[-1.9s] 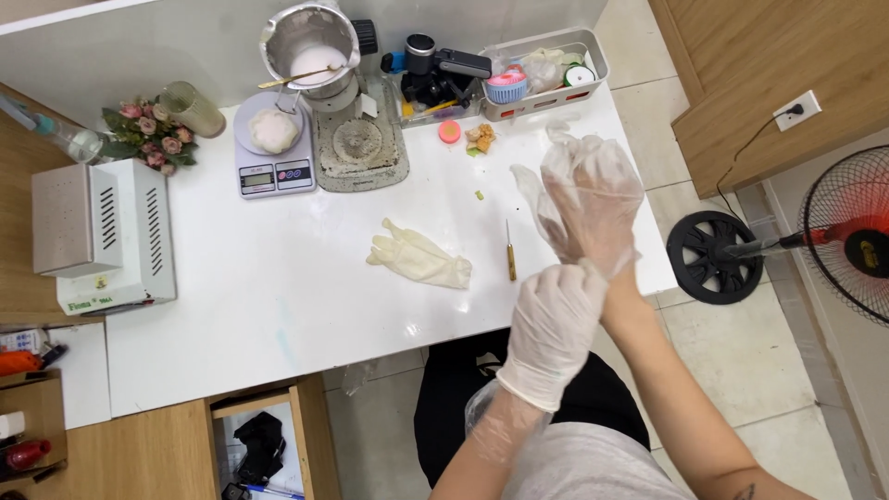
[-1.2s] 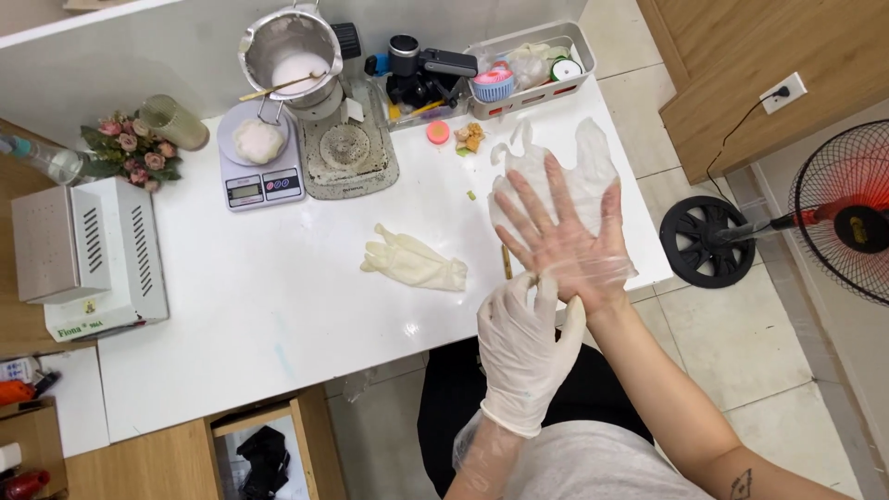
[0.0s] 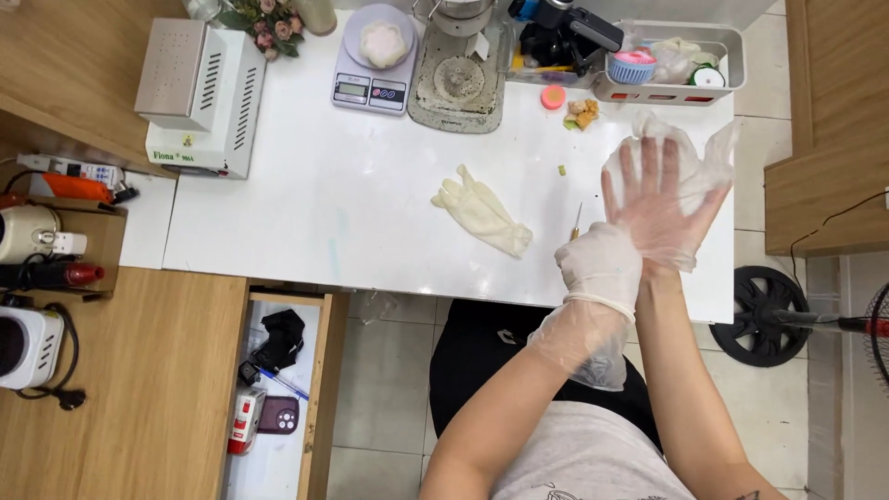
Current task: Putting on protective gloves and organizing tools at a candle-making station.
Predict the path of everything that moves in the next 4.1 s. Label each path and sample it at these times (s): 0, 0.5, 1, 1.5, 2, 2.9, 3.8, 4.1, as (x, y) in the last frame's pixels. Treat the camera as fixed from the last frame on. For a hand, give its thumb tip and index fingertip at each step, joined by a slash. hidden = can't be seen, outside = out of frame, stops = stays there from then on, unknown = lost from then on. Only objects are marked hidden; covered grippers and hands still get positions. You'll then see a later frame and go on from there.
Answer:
dark handheld fan: (576, 19) (576, 19) (576, 19) outside outside (702, 187) (615, 196) (609, 190)
black plastic mount with strap: (553, 46) (553, 46) (553, 46) (553, 46) (553, 46) (571, 10) (271, 469) (281, 479)
left hand: (613, 244)/(602, 244) (617, 307)/(610, 303) (615, 334)/(608, 337) (527, 306)/(510, 320) (526, 192)/(517, 192) (546, 41)/(556, 20) (283, 483)/(270, 490) (295, 498)/outside
right hand: (737, 184)/(685, 136) (687, 181)/(640, 144) (652, 150)/(658, 141) (589, 29)/(611, 7) (587, 29)/(598, 12) (667, 203)/(672, 214) (595, 218)/(610, 232) (594, 215)/(614, 225)

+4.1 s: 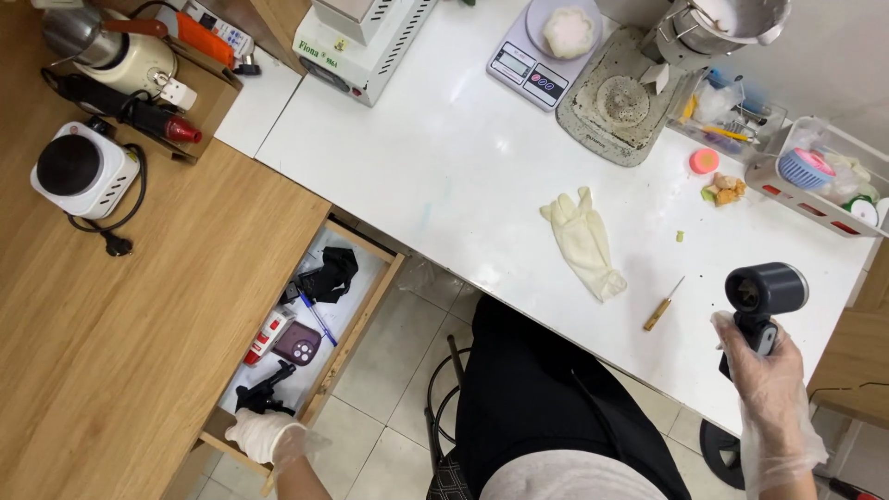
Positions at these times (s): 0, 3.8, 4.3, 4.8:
dark handheld fan: (757, 311) (800, 108) (803, 97) (880, 69)
clear plastic tool tray: (726, 118) (726, 118) (726, 118) (721, 154)
right hand: (717, 322)/(728, 340) (732, 150)/(753, 98) (721, 143)/(751, 92) (759, 133)/(744, 119)

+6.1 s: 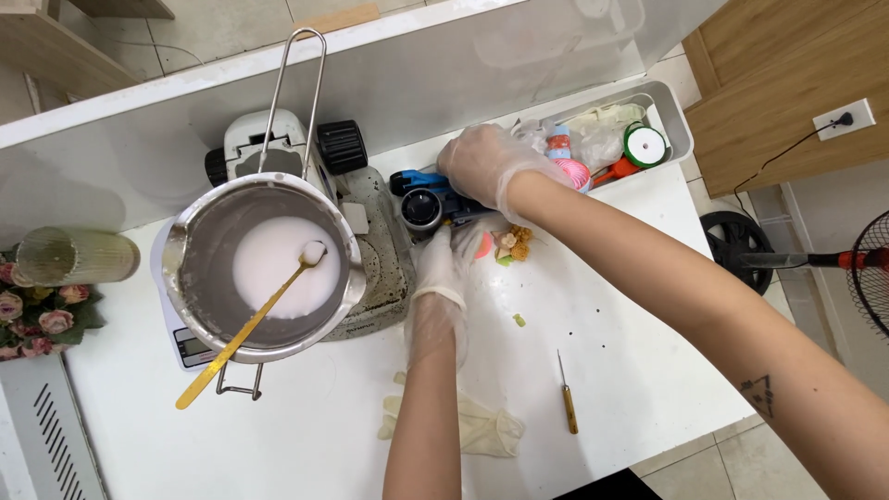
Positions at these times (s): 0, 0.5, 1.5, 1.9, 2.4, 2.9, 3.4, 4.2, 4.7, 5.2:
clear plastic tool tray: (444, 194) (447, 159) (409, 177) (408, 168) (419, 170) stops
gray basket of supplies: (606, 140) (606, 140) (606, 140) (606, 140) (573, 119) (567, 146) stops
small round pink candle: (481, 246) (481, 246) (481, 246) (481, 246) (481, 246) (481, 246) (456, 282) (346, 288) stops
left hand: (443, 225)/(449, 225) (438, 196)/(454, 203) (453, 133)/(450, 139) (465, 134)/(459, 116) (441, 392)/(434, 364) outside outside outside outside outside
right hand: (466, 174)/(465, 174) (552, 259)/(549, 237) (631, 404)/(620, 387) (597, 276)/(623, 231) (537, 186)/(578, 152) (536, 233)/(578, 190) (457, 288)/(448, 273) (441, 279)/(438, 267) (461, 287)/(453, 261) (446, 297)/(454, 275)

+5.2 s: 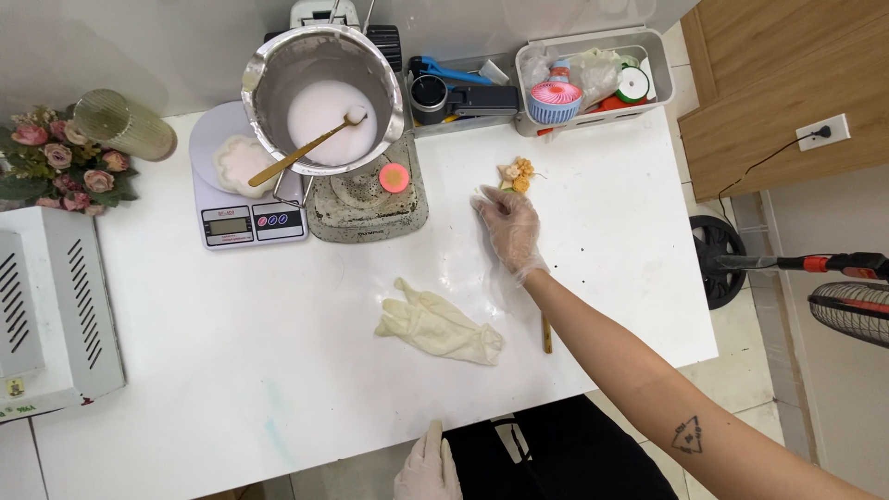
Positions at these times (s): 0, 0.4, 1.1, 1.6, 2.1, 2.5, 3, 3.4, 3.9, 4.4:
left hand: (444, 442)/(431, 422) (445, 444)/(429, 422) (450, 440)/(431, 414) (439, 451)/(420, 429) (437, 450)/(418, 430) (435, 457)/(417, 435) (435, 462)/(416, 440) (435, 462)/(416, 438) (437, 459)/(418, 440) (440, 449)/(420, 432)
right hand: (477, 205)/(484, 189) (478, 196)/(482, 195) (529, 248)/(525, 256) (479, 211)/(478, 208) (494, 233)/(471, 205) (498, 246)/(488, 233) (490, 249)/(480, 240) (493, 249)/(490, 243) (482, 261)/(482, 243) (484, 260)/(486, 252)

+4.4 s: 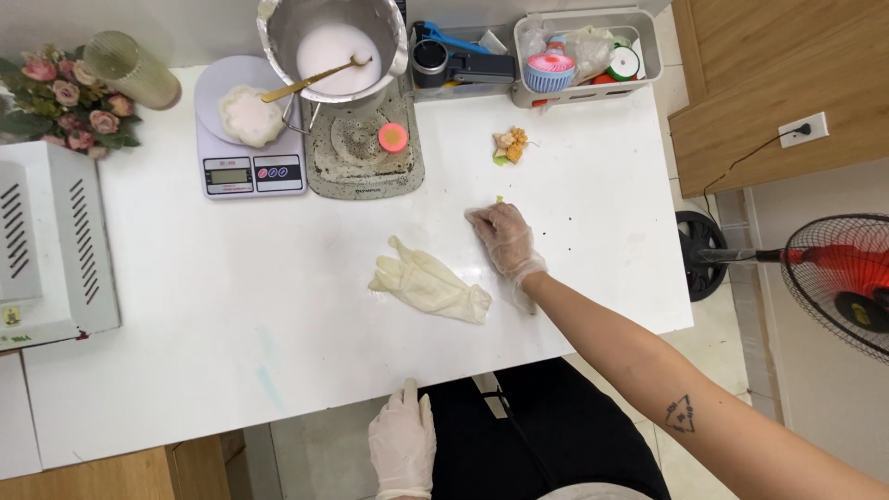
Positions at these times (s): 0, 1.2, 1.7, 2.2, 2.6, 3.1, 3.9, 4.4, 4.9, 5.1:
cream latex glove: (428, 283) (425, 277) (446, 279) (489, 337) (509, 316) (529, 268) (522, 284) (534, 302) (548, 271) (556, 263)
left hand: (426, 395)/(408, 382) (485, 315)/(459, 314) (488, 305)/(479, 310) (506, 345)/(494, 353) (513, 324)/(492, 313) (576, 281)/(551, 269) (552, 255)/(539, 249) (536, 260)/(532, 254) (560, 276)/(560, 276) (584, 291)/(582, 290)
right hand: (475, 223)/(477, 216) (535, 234)/(499, 246) (545, 307)/(524, 308) (510, 353)/(512, 325) (565, 319)/(550, 300) (689, 259)/(670, 251) (580, 277)/(564, 280) (555, 329)/(557, 321) (543, 289)/(539, 284) (546, 278)/(548, 279)

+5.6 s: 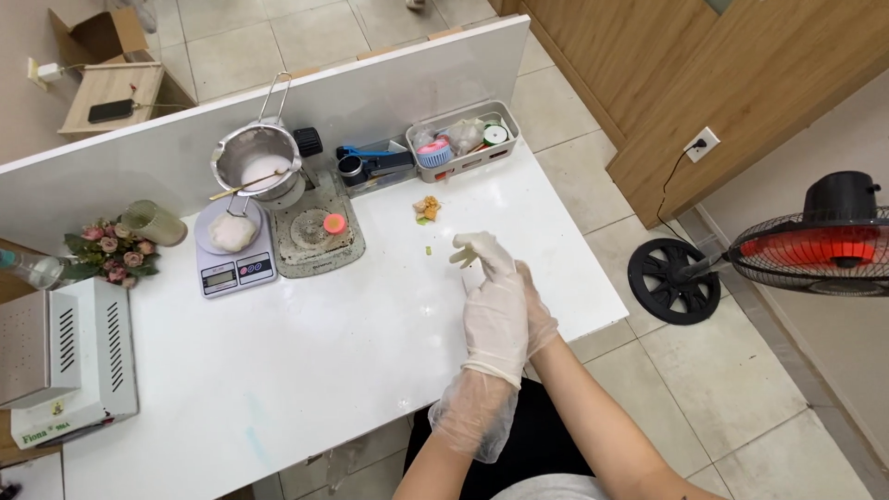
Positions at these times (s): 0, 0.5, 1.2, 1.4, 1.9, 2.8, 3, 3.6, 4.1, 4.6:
cream latex glove: (467, 257) (458, 254) (471, 260) (475, 255) (464, 269) (461, 270) (465, 273) (478, 309) (457, 321) (366, 315)
left hand: (507, 296)/(504, 289) (494, 288)/(465, 269) (532, 333)/(497, 348) (553, 362)/(533, 374) (477, 299)/(459, 294) (455, 317)/(445, 306) (459, 325)/(453, 319) (420, 296)/(448, 272) (382, 285)/(412, 265) (308, 309)/(332, 279)
right hand: (494, 263)/(478, 263) (479, 289)/(462, 258) (480, 266)/(465, 262) (492, 248)/(476, 241) (483, 264)/(453, 254) (481, 264)/(453, 241) (486, 278)/(455, 240) (492, 337)/(490, 297) (504, 321)/(470, 321) (474, 318)/(433, 323)

